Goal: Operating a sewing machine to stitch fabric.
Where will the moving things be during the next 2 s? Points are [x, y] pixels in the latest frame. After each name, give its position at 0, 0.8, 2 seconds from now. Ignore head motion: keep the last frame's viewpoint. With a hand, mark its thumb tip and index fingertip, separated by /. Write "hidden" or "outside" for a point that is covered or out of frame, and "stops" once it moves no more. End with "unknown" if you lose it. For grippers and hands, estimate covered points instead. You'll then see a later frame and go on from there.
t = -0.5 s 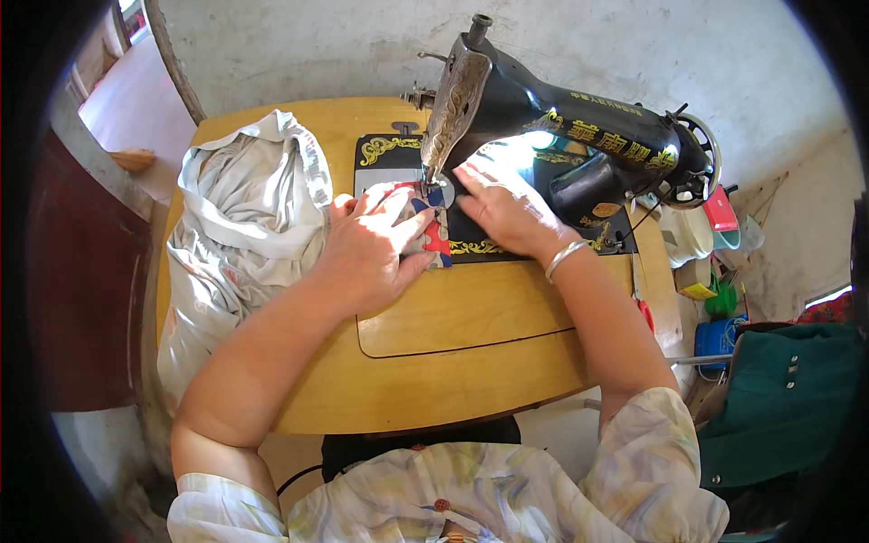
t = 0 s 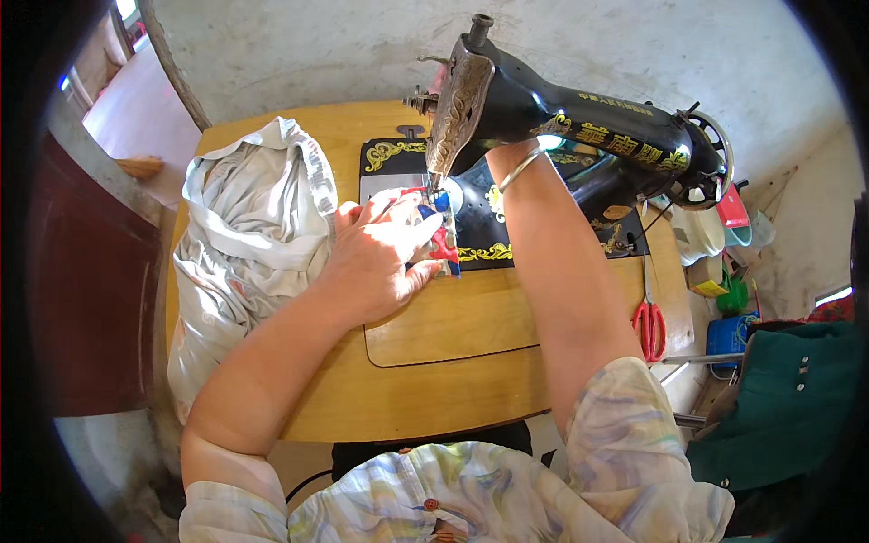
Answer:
sewing machine handwheel: [703, 160] [683, 153] [685, 156]
left hand: [430, 271]/[431, 220] [425, 281]/[427, 244] [417, 281]/[420, 244]
right hand: [463, 75]/[441, 75] [714, 147]/[707, 166] [460, 229]/[462, 199]

